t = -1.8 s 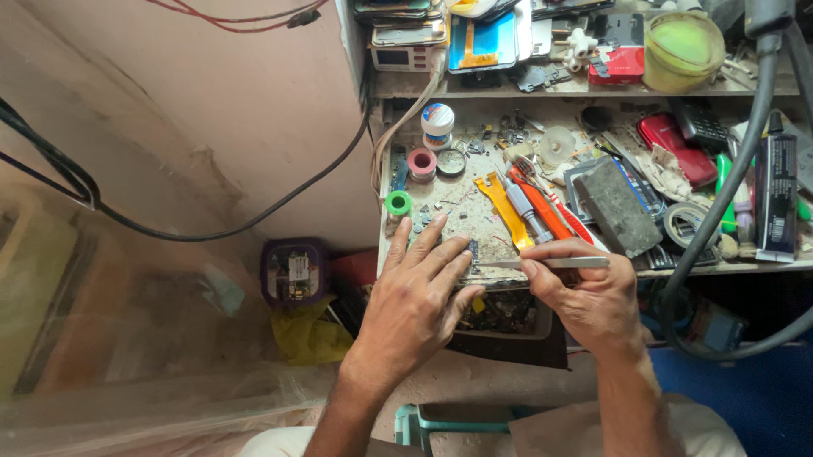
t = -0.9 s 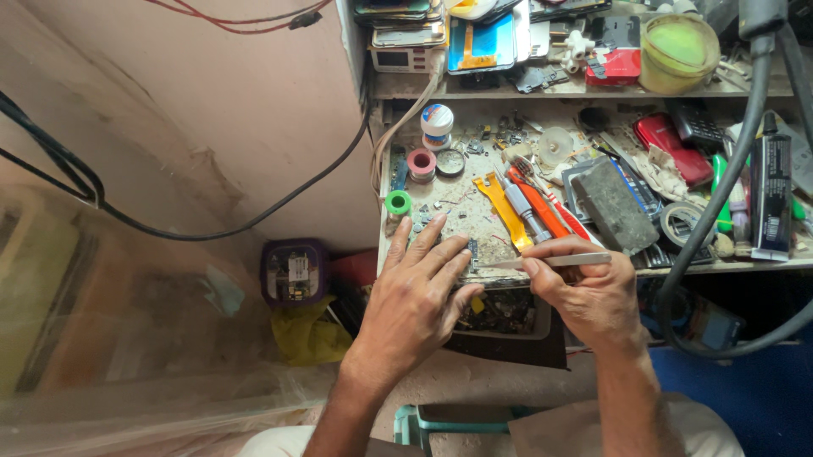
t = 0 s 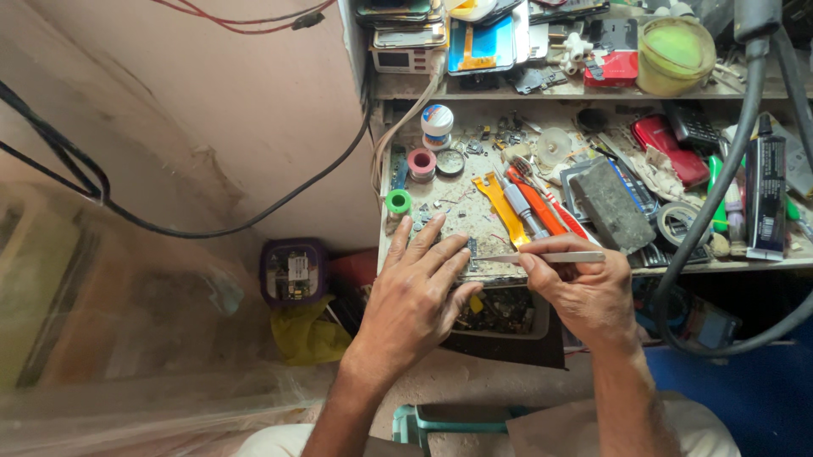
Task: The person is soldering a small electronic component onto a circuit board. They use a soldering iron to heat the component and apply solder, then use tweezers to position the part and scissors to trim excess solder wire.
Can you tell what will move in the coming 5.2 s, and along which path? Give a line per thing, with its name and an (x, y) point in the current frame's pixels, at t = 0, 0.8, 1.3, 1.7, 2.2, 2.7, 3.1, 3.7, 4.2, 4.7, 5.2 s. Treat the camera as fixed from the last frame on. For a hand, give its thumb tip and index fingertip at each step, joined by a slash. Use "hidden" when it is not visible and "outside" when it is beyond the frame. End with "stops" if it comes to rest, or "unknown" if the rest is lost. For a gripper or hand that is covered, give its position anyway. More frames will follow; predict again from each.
metal tweezers: (540, 258) (546, 255) (545, 255) (540, 257) (541, 256) (542, 257) (541, 256) (557, 233) (517, 167) (490, 147) (489, 151)
left hand: (475, 288)/(466, 251) (477, 289)/(466, 251) (476, 288)/(466, 250) (476, 288)/(465, 250) (476, 288)/(465, 250) (475, 287)/(465, 249) (475, 288)/(466, 250) (475, 285)/(465, 246) (475, 276)/(464, 235) stops
right hand: (527, 259)/(525, 252) (532, 255)/(529, 249) (531, 254)/(529, 251) (527, 257)/(524, 250) (529, 257)/(526, 250) (528, 259)/(526, 251) (529, 259)/(526, 253) (541, 238)/(543, 220) (505, 173)/(507, 157) (476, 148)/(475, 139) (475, 153)/(474, 147)

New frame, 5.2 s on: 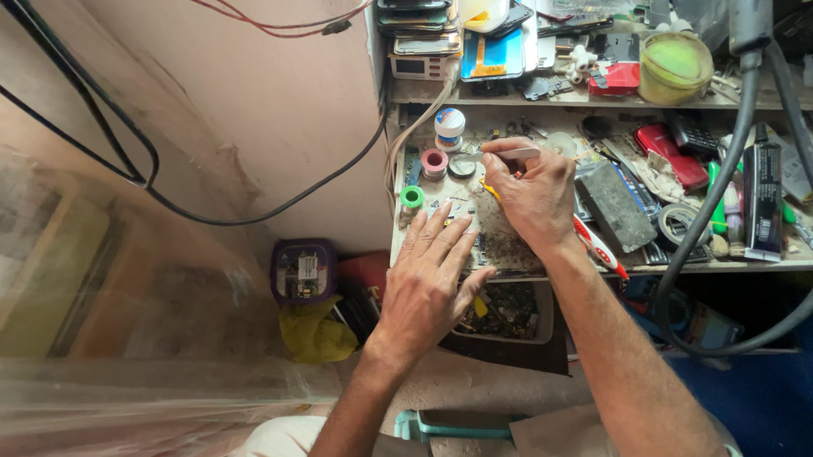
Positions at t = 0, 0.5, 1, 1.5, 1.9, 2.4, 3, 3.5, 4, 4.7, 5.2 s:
metal tweezers: (499, 155) (502, 152) (499, 154) (498, 154) (499, 154) (498, 155) (500, 154) (500, 153) (509, 150) (561, 271) (539, 280)
right hand: (487, 156)/(486, 151) (491, 155)/(493, 146) (488, 160)/(489, 149) (487, 160)/(487, 150) (487, 159)/(486, 150) (488, 159)/(488, 149) (488, 158)/(488, 149) (489, 158)/(487, 147) (495, 154)/(494, 144) (551, 273)/(547, 257) (531, 286)/(526, 272)

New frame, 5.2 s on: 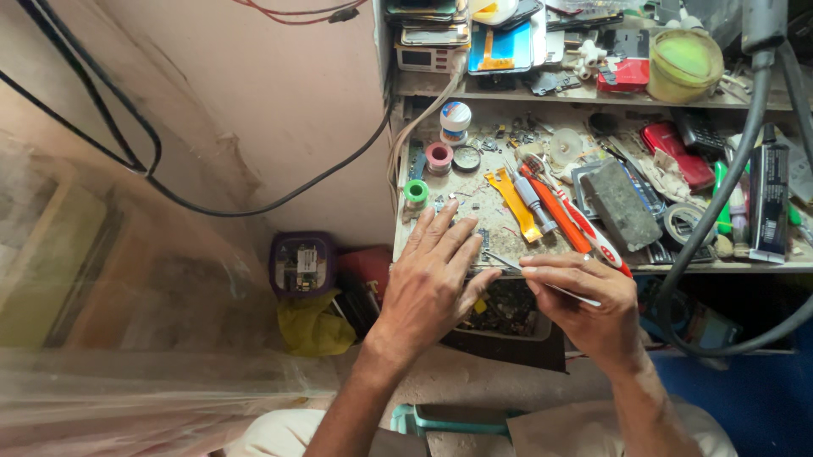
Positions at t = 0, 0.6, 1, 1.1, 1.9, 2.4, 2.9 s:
metal tweezers: (542, 278) (542, 281) (544, 280) (544, 280) (611, 268) (498, 293) (381, 211)
left hand: (495, 273)/(477, 235) (495, 274)/(476, 235) (497, 273)/(477, 235) (497, 274)/(476, 235) (452, 255)/(452, 241) (498, 295)/(523, 283) (410, 211)/(385, 195)
right hand: (534, 284)/(529, 270) (532, 288)/(528, 275) (536, 289)/(528, 274) (536, 287)/(530, 272) (619, 271)/(621, 258) (507, 323)/(503, 311) (586, 398)/(592, 381)

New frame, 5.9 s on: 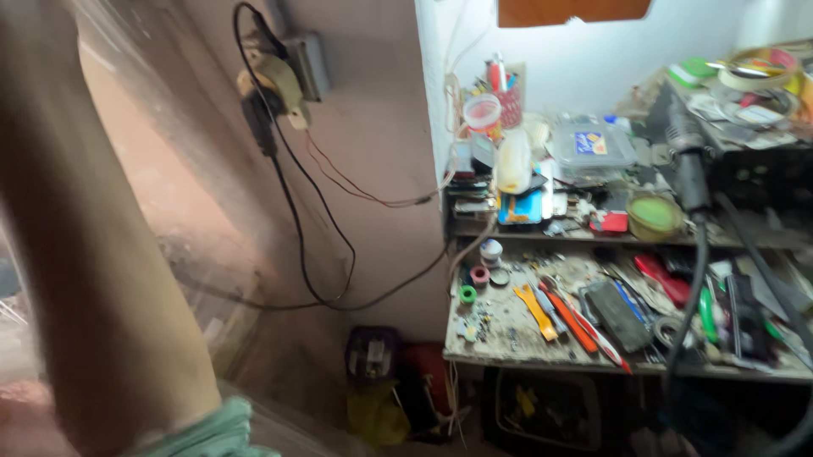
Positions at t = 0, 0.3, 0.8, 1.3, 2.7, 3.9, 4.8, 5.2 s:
blue-handled soldering iron: hidden (297, 242) outside (687, 393) (622, 375) (677, 391) (531, 331) (528, 330)
left hand: (362, 253)/(364, 236) (397, 344)/(404, 307) outside (474, 379)/(463, 349) (468, 318)/(460, 310) (477, 321)/(464, 312) (457, 318)/(445, 309) (459, 318)/(447, 309)
right hand: (593, 436)/(598, 420) outside/(625, 437) outside (694, 383)/(698, 386) (604, 360)/(603, 351) (665, 369)/(657, 371) (508, 315)/(511, 303) (506, 315)/(509, 303)

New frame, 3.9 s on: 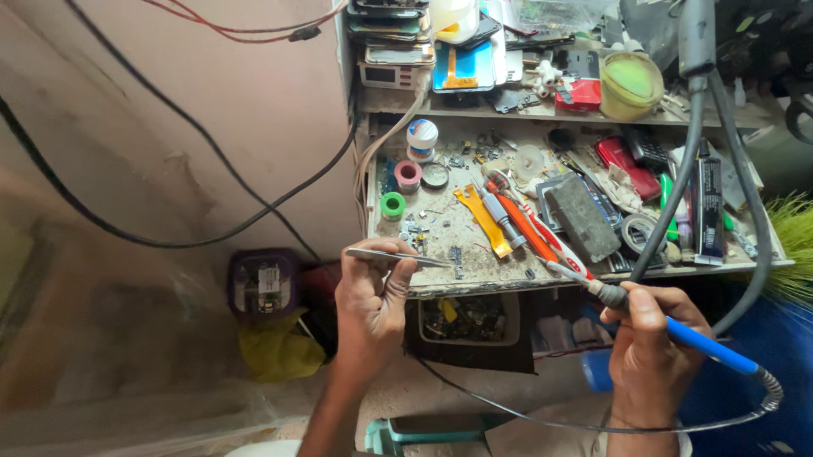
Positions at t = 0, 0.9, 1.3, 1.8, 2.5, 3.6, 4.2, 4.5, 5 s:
metal tweezers: (399, 256) (370, 255) (374, 254) (378, 253) (380, 253) (400, 256) (413, 263) stops
blue-handled soldering iron: (654, 317) (489, 269) (483, 266) (481, 265) (481, 262) (608, 270) (575, 298) stops
left hand: (412, 262)/(392, 250) (380, 259)/(361, 247) (384, 259)/(364, 248) (389, 260)/(369, 248) (390, 259)/(372, 248) (413, 260)/(393, 250) (427, 268)/(413, 257) stops
right hand: (643, 293)/(629, 295) (455, 248)/(461, 231) (452, 246)/(457, 230) (450, 247)/(455, 228) (451, 244)/(458, 227) (596, 250)/(575, 248) (545, 293)/(544, 277) (542, 295)/(540, 279) (538, 296)/(539, 281)

